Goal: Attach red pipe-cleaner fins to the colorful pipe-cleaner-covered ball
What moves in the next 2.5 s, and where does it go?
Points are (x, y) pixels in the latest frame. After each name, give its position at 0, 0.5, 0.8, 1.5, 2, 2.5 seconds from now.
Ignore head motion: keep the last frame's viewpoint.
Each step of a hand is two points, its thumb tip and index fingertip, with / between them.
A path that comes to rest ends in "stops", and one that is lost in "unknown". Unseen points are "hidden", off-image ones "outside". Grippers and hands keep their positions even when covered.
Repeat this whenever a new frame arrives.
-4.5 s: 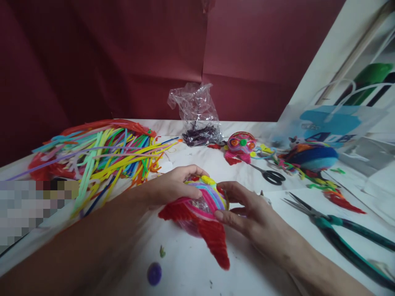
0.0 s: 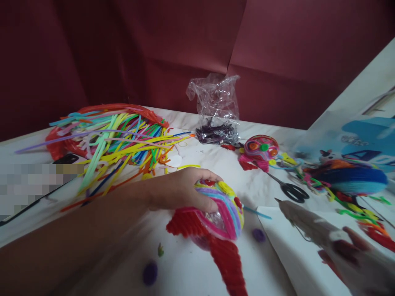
left hand: (217, 210)/(228, 191) (219, 207)/(227, 191) (220, 206)/(223, 188) (219, 203)/(223, 186) (220, 203)/(223, 187) (221, 201)/(221, 183)

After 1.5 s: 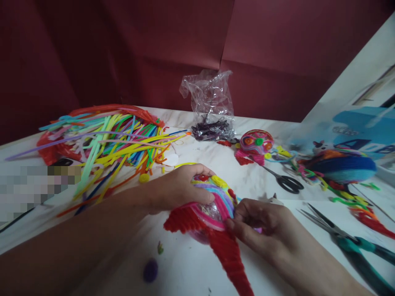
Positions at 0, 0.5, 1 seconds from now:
right hand: (230, 219)/(242, 237) (229, 217)/(243, 236) (300, 233)/(291, 227)

